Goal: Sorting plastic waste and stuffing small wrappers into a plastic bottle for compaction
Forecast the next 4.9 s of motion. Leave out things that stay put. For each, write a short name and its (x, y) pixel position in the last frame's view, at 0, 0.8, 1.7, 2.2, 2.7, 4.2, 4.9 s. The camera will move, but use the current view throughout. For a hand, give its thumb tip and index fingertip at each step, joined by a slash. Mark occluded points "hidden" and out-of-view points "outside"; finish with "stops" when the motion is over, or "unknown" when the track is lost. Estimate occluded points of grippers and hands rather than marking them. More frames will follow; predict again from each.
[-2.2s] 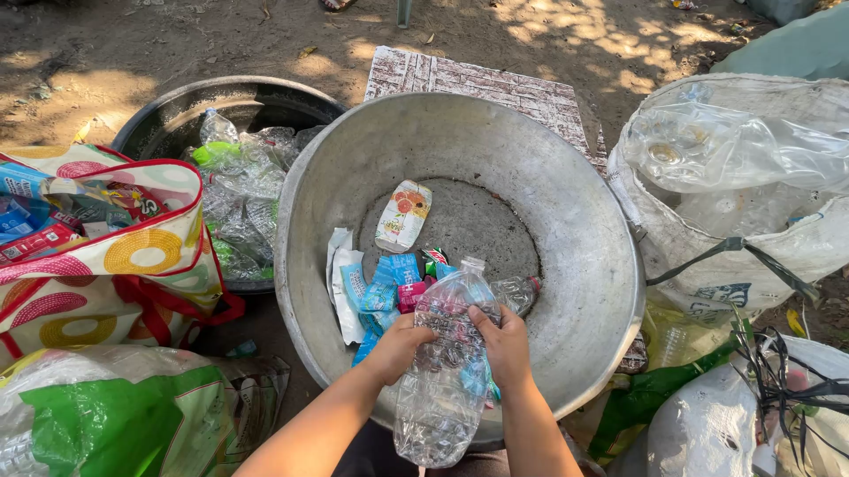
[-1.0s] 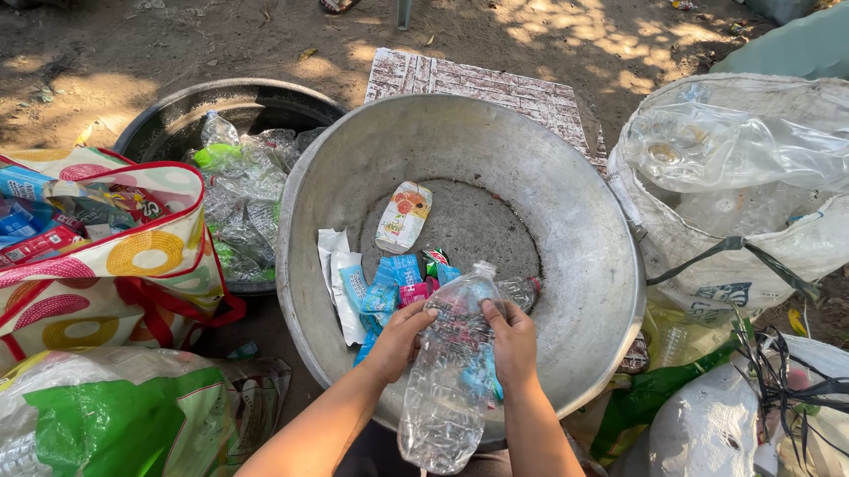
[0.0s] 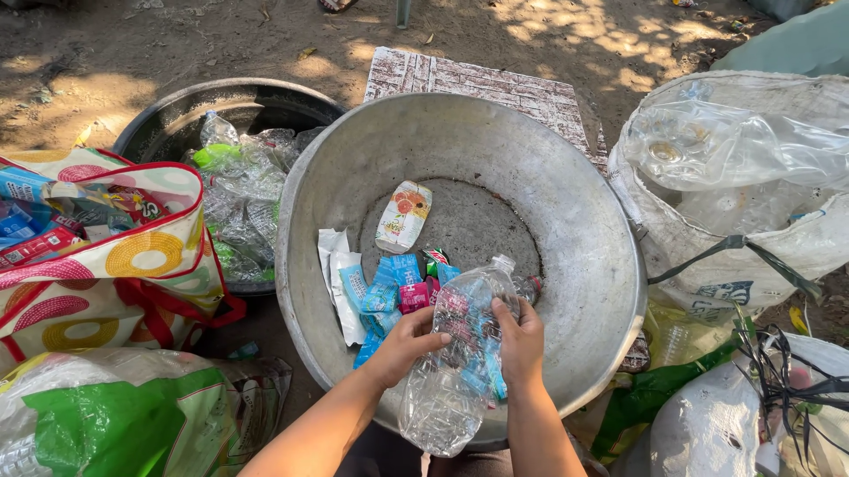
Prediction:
large clear plastic bottle: (458, 355) (434, 312) (464, 292) (452, 273) (446, 276) hidden hidden
left hand: (451, 341)/(459, 314) (411, 303)/(423, 301) (427, 311)/(437, 326) (432, 317)/(435, 322) (427, 316)/(434, 318) (423, 351)/(411, 306) (412, 356)/(413, 332)
right hand: (497, 300)/(496, 298) (445, 331)/(451, 335) (464, 316)/(464, 327) (456, 324)/(458, 328) (458, 317)/(454, 325) (451, 297)/(446, 271) (520, 374)/(526, 353)

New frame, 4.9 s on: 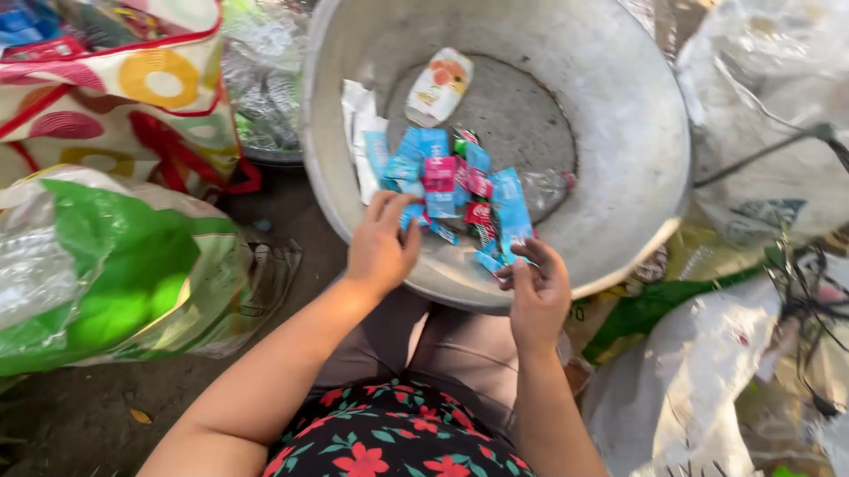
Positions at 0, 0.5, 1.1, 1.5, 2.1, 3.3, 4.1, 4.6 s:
small clear bottle with red neck ring: (544, 189) (544, 189) (544, 189) (544, 189) (544, 189) (511, 176) (499, 178) (464, 223)
left hand: (415, 228)/(420, 202) (419, 231)/(422, 210) (426, 236)/(425, 219) (429, 240)/(428, 223) (483, 235)/(481, 216) (501, 198)/(496, 179) (482, 188)/(483, 177) (459, 243)/(447, 194)
right hand: (521, 262)/(530, 242) (551, 265)/(566, 248) (536, 256)/(544, 238) (550, 260)/(554, 246) (582, 197)/(594, 190) (523, 182)/(537, 176) (493, 198)/(495, 190) (468, 232)/(476, 218)

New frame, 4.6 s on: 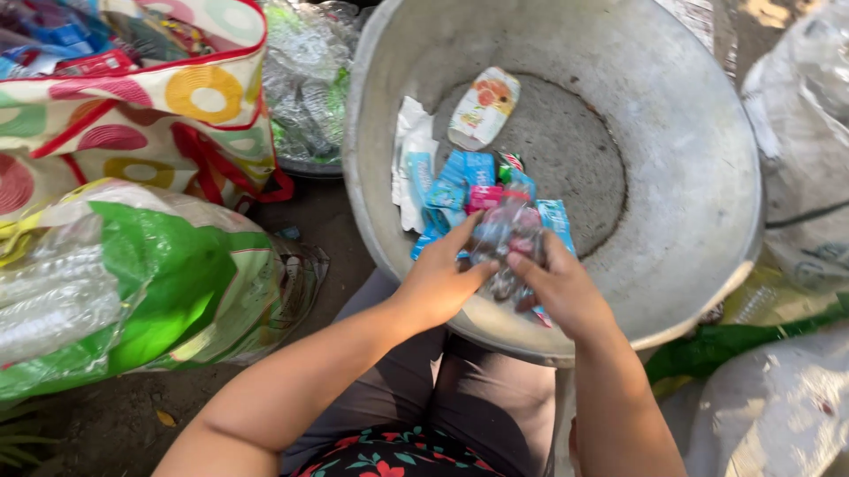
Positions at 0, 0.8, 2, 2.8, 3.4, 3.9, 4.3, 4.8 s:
Coca-Cola bottle with red label: hidden hidden outside (729, 304) (499, 179) (489, 177) stops
black scissors: (548, 281) (548, 281) (548, 281) (548, 275) (547, 270) (546, 273) (547, 273) (576, 258)
left hand: (499, 267)/(486, 214) (500, 258)/(502, 229) outside/(727, 462) (619, 276)/(632, 291) (478, 187)/(475, 179) (467, 184)/(456, 171) (463, 185)/(458, 173) (465, 182)/(458, 166)
right hand: (507, 255)/(515, 239) (513, 292)/(514, 254) outside (684, 372)/(697, 376) (565, 287)/(548, 272) (578, 277)/(572, 262) (552, 289)/(581, 281) (581, 271)/(597, 269)

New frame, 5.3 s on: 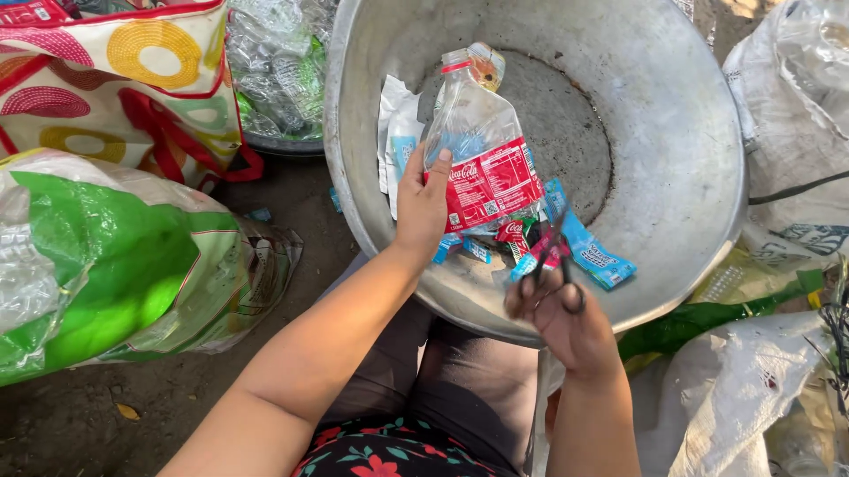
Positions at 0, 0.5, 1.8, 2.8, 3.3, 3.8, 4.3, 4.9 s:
Coca-Cola bottle with red label: (479, 146) (463, 128) (500, 144) (515, 137) (514, 137) (516, 141) (520, 144) (527, 152)
black scissors: (552, 252) (514, 269) (515, 262) (517, 256) stops
left hand: (448, 151)/(440, 134) (427, 144)/(404, 116) (468, 161)/(458, 132) (492, 187)/(450, 119) (493, 189)/(450, 120) (496, 191)/(457, 121) (498, 196)/(462, 123) (506, 206)/(471, 126)
right hand: (576, 290)/(533, 288) (549, 292)/(515, 314) (533, 294)/(513, 307) (529, 293)/(519, 305) (524, 286)/(512, 297) stops

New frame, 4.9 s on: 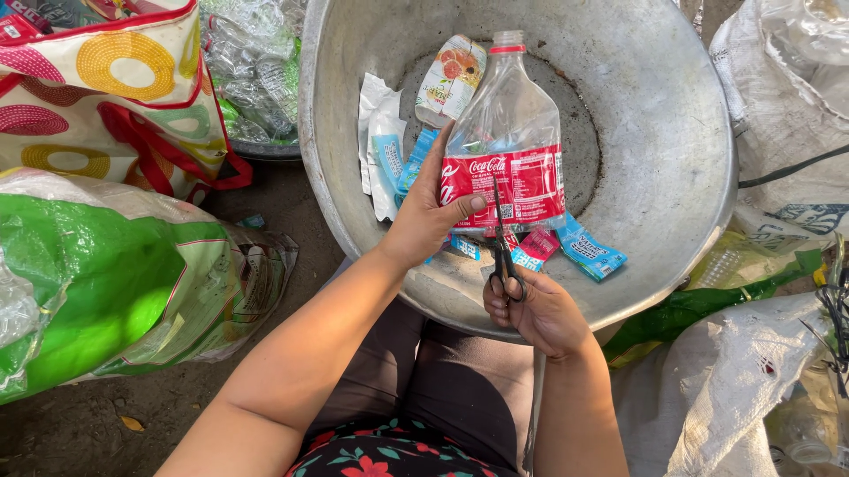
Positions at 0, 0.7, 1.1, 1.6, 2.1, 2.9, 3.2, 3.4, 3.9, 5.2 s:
Coca-Cola bottle with red label: (505, 140) (508, 153) (508, 158) (513, 155) (514, 153) (512, 157) (515, 163) (515, 163) (520, 168) (523, 174)
left hand: (486, 196)/(448, 116) (492, 216)/(455, 133) (493, 217)/(457, 136) (496, 216)/(461, 135) (496, 215)/(465, 136) (495, 219)/(465, 136) (496, 223)/(469, 143) (495, 224)/(468, 142) (496, 226)/(473, 144) (500, 232)/(479, 148)

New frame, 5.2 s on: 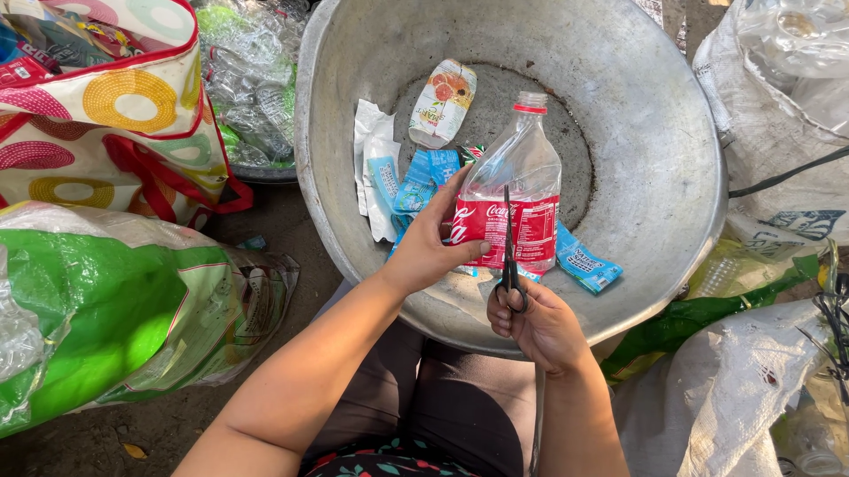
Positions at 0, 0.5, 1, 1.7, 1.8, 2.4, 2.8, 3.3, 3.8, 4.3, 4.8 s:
Coca-Cola bottle with red label: (512, 188) (513, 189) (489, 176) (432, 150) (431, 152) (423, 150) (428, 153) (430, 159) (434, 160) stops
black scissors: (509, 257) (510, 258) (525, 253) (510, 260) (505, 266) (501, 259) (499, 263) (490, 269) stops
left hand: (492, 244)/(469, 165) (492, 247)/(469, 167) (483, 229)/(445, 155) (432, 193)/(379, 156) (430, 193)/(379, 157) (421, 186)/(371, 156) (422, 185)/(375, 155) (426, 186)/(379, 157) (428, 188)/(383, 160) stops
right hand: (511, 287)/(503, 299) (516, 289)/(503, 300) (525, 283)/(508, 290) (514, 280)/(520, 271) (511, 282)/(517, 273) (506, 276)/(512, 271) (502, 278)/(507, 271) (498, 286)/(504, 280) (506, 287)/(509, 283) (510, 290)/(505, 291) (510, 278)/(510, 269)

